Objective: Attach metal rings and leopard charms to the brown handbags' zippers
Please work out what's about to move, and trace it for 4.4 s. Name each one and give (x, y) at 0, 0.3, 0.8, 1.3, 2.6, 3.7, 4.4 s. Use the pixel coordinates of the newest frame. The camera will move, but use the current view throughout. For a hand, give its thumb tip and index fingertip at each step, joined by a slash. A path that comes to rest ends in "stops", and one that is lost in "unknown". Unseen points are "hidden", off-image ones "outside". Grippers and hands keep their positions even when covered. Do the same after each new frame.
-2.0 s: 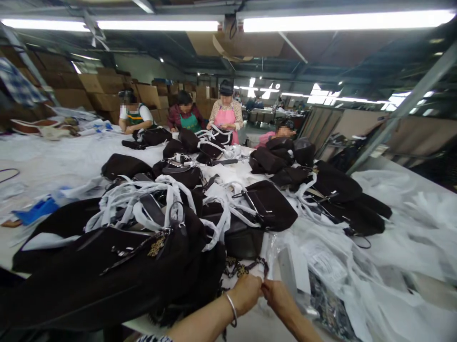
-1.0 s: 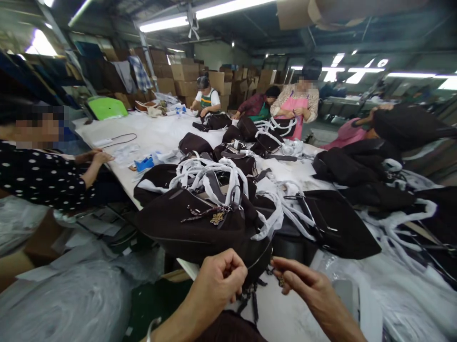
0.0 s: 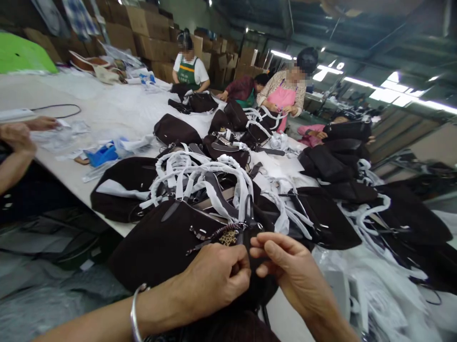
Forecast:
leopard charm with braided cord: (228, 237) (228, 237) (229, 237) (235, 243) (230, 247) (232, 246) (224, 247)
small metal ring: (252, 243) (250, 215) (250, 227) (244, 229) (234, 225) (240, 233) (234, 234)
left hand: (244, 270)/(242, 279) (244, 261)/(241, 267) (231, 227)/(233, 225) (234, 226)/(238, 230) (234, 221)/(231, 228) (237, 240)/(235, 234) (229, 233)/(232, 235)
right hand: (266, 244)/(260, 239) (269, 224)/(264, 216) (253, 229)/(253, 233) (252, 231)/(249, 236) (238, 229)/(234, 233) (245, 234)/(244, 237) (240, 237)/(236, 239)

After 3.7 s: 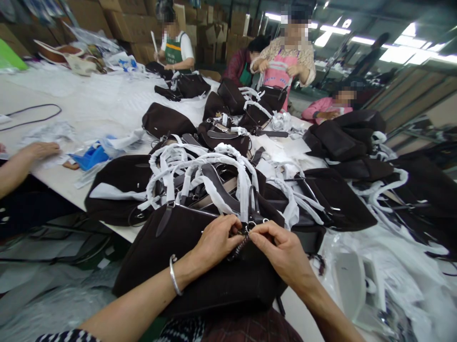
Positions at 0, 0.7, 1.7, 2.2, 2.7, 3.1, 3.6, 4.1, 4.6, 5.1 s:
leopard charm with braided cord: (239, 244) (230, 247) (228, 244) (227, 246) (229, 247) (234, 242) (235, 240) (236, 241) (235, 241) (234, 245)
small metal ring: (246, 232) (240, 234) (239, 232) (237, 233) (241, 231) (244, 229) (246, 224) stops
left hand: (244, 239)/(241, 232) (235, 233)/(238, 234) (239, 231)/(238, 235) (238, 232)/(238, 237) (235, 229)/(234, 235) (236, 226)/(232, 230) (235, 215)/(234, 225) (242, 220)/(241, 222) (248, 228)/(242, 221) (250, 228)/(242, 224)
right hand: (253, 234)/(252, 238) (247, 238)/(243, 241) (246, 237)/(239, 233) (243, 237)/(236, 235) (239, 238)/(234, 232) (256, 227)/(254, 219) (257, 228)/(251, 222) (257, 228)/(249, 222) (253, 230)/(248, 216) (249, 230)/(246, 221)

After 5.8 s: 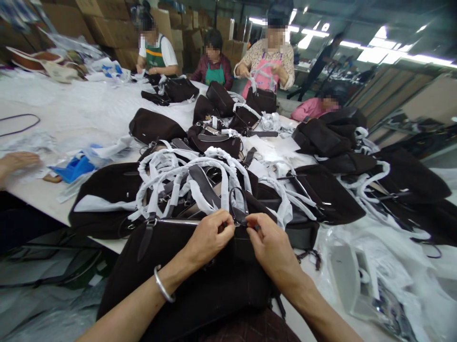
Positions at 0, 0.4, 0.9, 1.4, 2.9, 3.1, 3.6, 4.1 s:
brown handbag with wrapped handles: (199, 282) (197, 282) (197, 281) (194, 282) (189, 288) stops
small metal ring: (241, 223) (236, 222) (231, 221) (230, 224) (220, 235) (221, 234) (224, 234) (224, 237)
left hand: (231, 225)/(232, 231) (229, 222)/(230, 228) (226, 221)/(225, 226) (222, 223)/(229, 224) (214, 229)/(215, 236) (213, 235)/(214, 240) (219, 231)/(220, 234) (219, 238)/(221, 243)
right hand: (252, 228)/(246, 221) (241, 227)/(239, 225) (240, 225)/(238, 215) (240, 222)/(244, 228) (227, 235)/(227, 238) (231, 235)/(224, 234) (234, 231)/(230, 233) (227, 234)/(227, 238)

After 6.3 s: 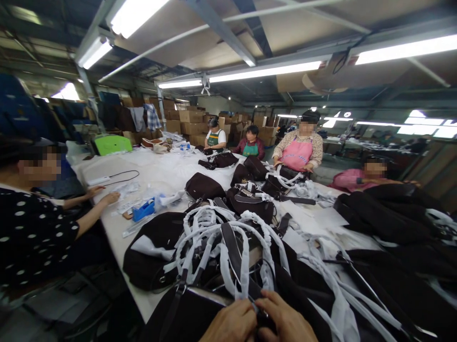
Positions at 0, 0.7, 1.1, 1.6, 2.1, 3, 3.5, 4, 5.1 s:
brown handbag with wrapped handles: (204, 321) outside outside outside outside outside outside outside outside
small metal ring: hidden (245, 314) (249, 318) (250, 321) (249, 317) (259, 321) hidden hidden hidden
left hand: (252, 331)/(256, 332) (237, 320)/(241, 330) (244, 320)/(248, 333) (246, 329)/(250, 337) (245, 325)/(249, 332) (253, 327)/(258, 332) (262, 336)/(257, 333) (259, 336)/(259, 326) (251, 329)/(257, 326)
right hand: (275, 337)/(255, 306) (256, 323)/(248, 308) (256, 328)/(246, 315) (260, 332)/(253, 328) (260, 323)/(251, 323) (268, 325)/(259, 328) (271, 325)/(266, 340) unknown

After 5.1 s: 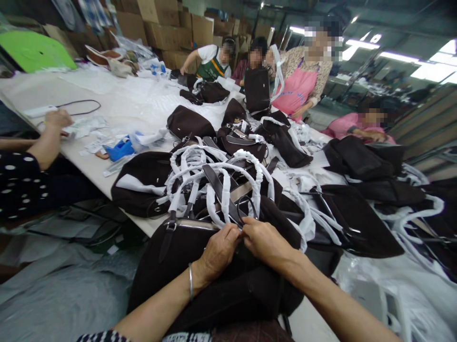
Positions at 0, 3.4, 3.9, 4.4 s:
brown handbag with wrapped handles: (214, 276) (172, 236) (172, 236) (209, 273)

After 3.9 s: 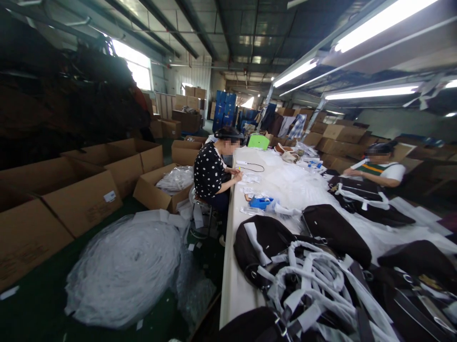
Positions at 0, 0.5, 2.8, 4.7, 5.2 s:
brown handbag with wrapped handles: (253, 330) outside outside hidden hidden

